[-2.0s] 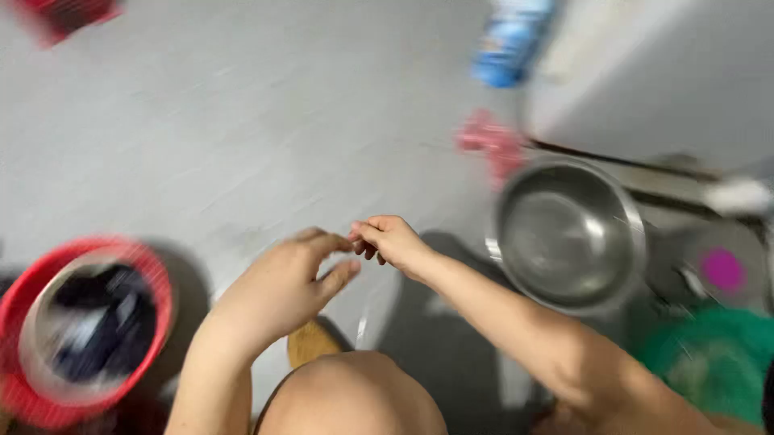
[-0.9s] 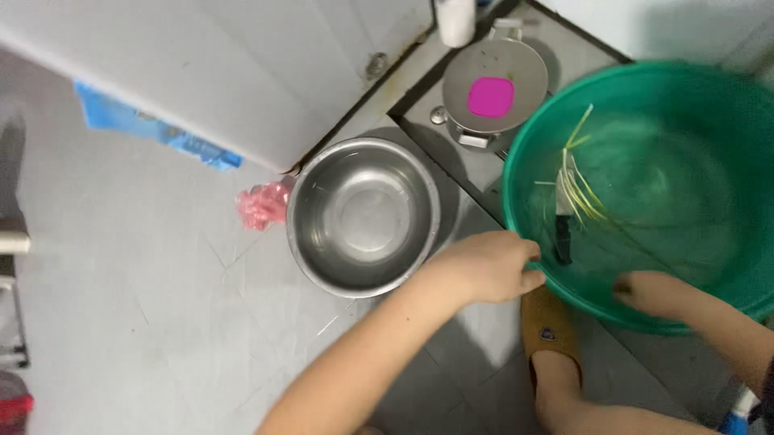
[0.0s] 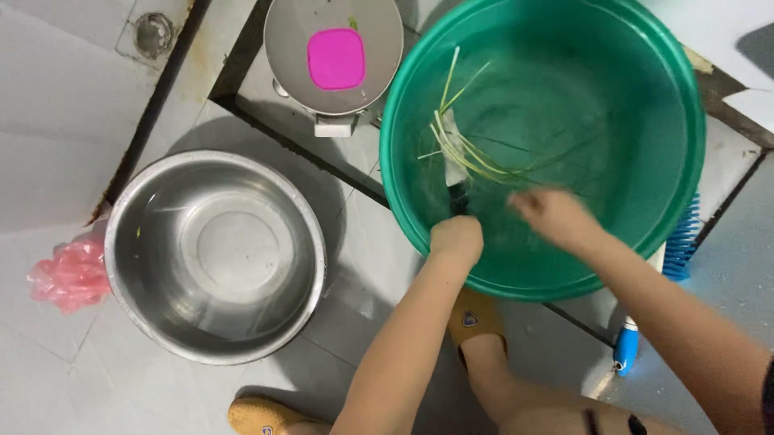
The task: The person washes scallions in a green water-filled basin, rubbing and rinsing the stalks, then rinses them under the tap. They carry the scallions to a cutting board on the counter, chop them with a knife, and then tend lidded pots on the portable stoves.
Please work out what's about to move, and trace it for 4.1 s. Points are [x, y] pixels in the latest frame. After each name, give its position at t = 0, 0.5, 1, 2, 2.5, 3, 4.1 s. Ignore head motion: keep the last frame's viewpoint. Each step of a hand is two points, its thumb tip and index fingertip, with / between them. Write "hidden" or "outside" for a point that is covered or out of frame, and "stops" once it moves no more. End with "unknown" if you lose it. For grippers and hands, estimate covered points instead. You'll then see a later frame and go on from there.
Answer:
bunch of scallions: [469, 151] [487, 182] [513, 171] [554, 227] [505, 200] [494, 201] [487, 203]
left hand: [466, 243]/[467, 241] [500, 248]/[492, 228] [498, 234]/[475, 203] [552, 235]/[556, 227] [509, 216]/[514, 213] [492, 210]/[496, 207] [485, 216]/[482, 223]
right hand: [512, 206]/[517, 204] [498, 193]/[498, 196] [523, 182]/[521, 183] [594, 269]/[578, 255] [534, 211]/[527, 211] [503, 191]/[505, 200] [504, 196]/[507, 206]

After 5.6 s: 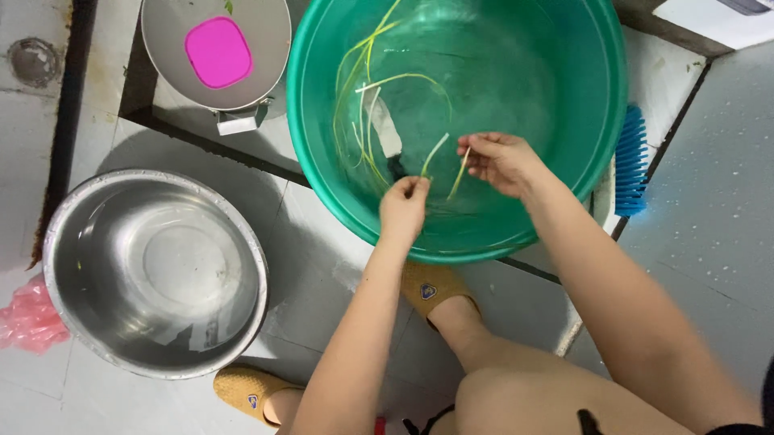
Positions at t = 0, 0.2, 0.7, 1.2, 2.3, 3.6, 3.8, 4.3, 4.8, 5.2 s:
bunch of scallions: [438, 167] [431, 163] [434, 157] [431, 169] [430, 170] [393, 154] [441, 145] [434, 140] [422, 154] [426, 152]
left hand: [427, 181]/[429, 185] [413, 173]/[406, 169] [431, 175]/[436, 162] [427, 177]/[433, 190] [434, 174]/[442, 170] [397, 156]/[400, 155] [422, 152]/[430, 156] [425, 158]/[427, 158] [414, 160]/[414, 169] [418, 164]/[418, 173]
right hand: [472, 136]/[465, 141] [459, 144]/[459, 154] [437, 138]/[433, 145] [464, 127]/[462, 144] [421, 153]/[407, 169] [440, 160]/[439, 171] [465, 116]/[457, 128] [429, 130]/[436, 136] [489, 121]/[484, 133] [484, 120]/[481, 128]

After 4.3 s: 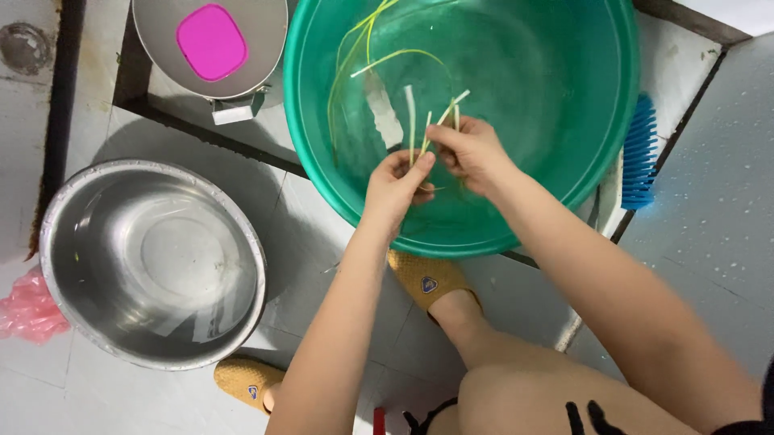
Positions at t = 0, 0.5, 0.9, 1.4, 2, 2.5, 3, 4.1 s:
bunch of scallions: [435, 139] [424, 152] [428, 150] [429, 149] [445, 145] [450, 144] [490, 150] [469, 159]
left hand: [426, 158]/[429, 157] [415, 159]/[415, 167] [419, 163]/[419, 171] [424, 162]/[423, 170] [430, 160]/[429, 169] [425, 149]/[427, 152] [426, 171]/[423, 171] [432, 169]/[429, 169]
right hand: [431, 129]/[438, 135] [493, 118]/[488, 130] [488, 116]/[485, 125] [504, 111]/[491, 123] [455, 120]/[446, 136] [438, 127]/[442, 138] [481, 117]/[477, 131] [462, 130]/[453, 147]

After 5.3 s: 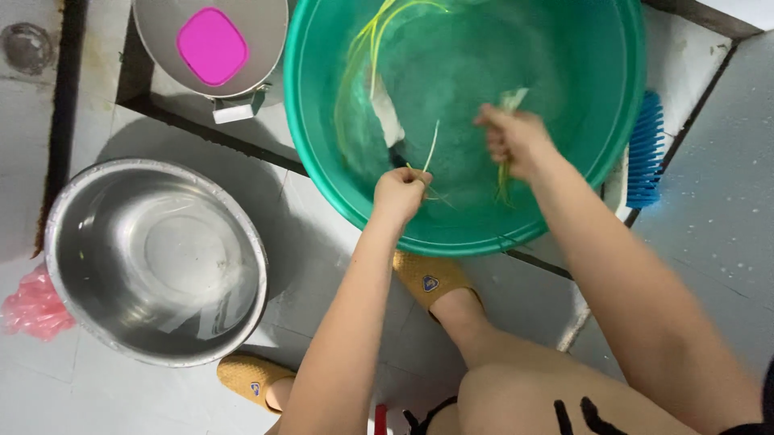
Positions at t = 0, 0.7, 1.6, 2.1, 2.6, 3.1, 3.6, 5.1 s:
bunch of scallions: [505, 143] [461, 154] [399, 75] [493, 66] [472, 158] [484, 147] [496, 132] [478, 129]
left hand: [429, 179]/[430, 180] [431, 174]/[431, 176] [396, 175]/[393, 163] [427, 131]/[405, 100] [428, 175]/[436, 180] [425, 175]/[433, 181] [425, 173]/[434, 178] [388, 138]/[368, 108]
right hand: [495, 101]/[489, 117] [441, 137]/[440, 146] [380, 84]/[376, 78] [454, 70]/[463, 77] [457, 130]/[461, 141] [468, 122]/[474, 127] [482, 104]/[480, 117] [464, 106]/[460, 115]

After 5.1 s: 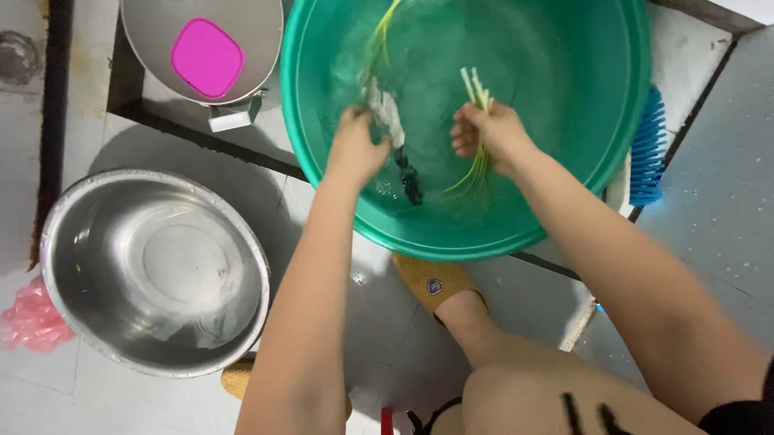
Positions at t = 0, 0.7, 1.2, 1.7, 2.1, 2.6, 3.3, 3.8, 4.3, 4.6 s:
bunch of scallions: [481, 130] [448, 160] [452, 166] [489, 113] [460, 154] [461, 157] [508, 120] [450, 123] [465, 137] [473, 132]
left hand: [389, 141]/[368, 109] [423, 162]/[406, 167] [402, 137]/[407, 135] [417, 141]/[414, 131] [425, 158]/[418, 158] [424, 159]/[416, 159] [433, 161]/[424, 157] [428, 164]/[421, 159] [418, 154]/[420, 157] [427, 159]/[427, 167]
right hand: [467, 106]/[462, 116] [425, 162]/[429, 150] [425, 171]/[430, 168] [470, 76]/[461, 82] [443, 130]/[447, 141] [451, 127]/[457, 141] [492, 91]/[492, 100] [425, 127]/[427, 121] [440, 129]/[442, 138] [448, 124]/[455, 131]

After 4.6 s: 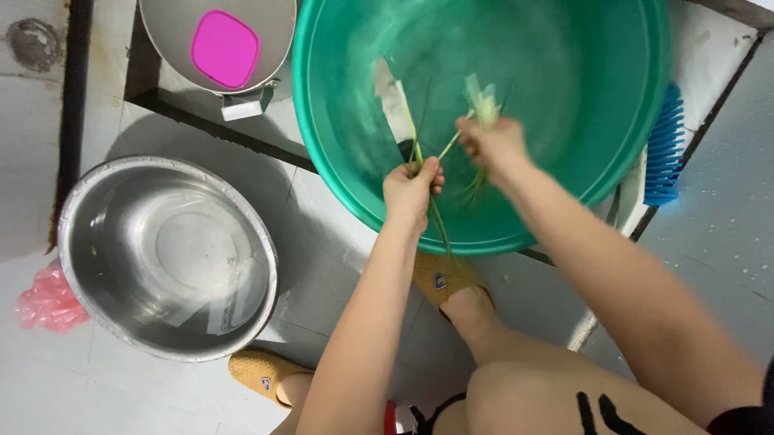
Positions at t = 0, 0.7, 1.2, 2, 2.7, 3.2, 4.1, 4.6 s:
bunch of scallions: [483, 130] [472, 150] [524, 130] [490, 134] [484, 162] [486, 141] [494, 80] [436, 131]
left hand: [435, 157]/[435, 165] [432, 156]/[434, 163] [432, 159]/[433, 167] [428, 152]/[438, 156] [441, 183]/[435, 184] [416, 192]/[416, 191] [443, 171]/[423, 125] [421, 109]/[442, 95]
right hand: [457, 122]/[464, 129] [453, 136]/[457, 143] [519, 89]/[505, 114] [480, 109]/[469, 124] [497, 153]/[499, 142] unknown

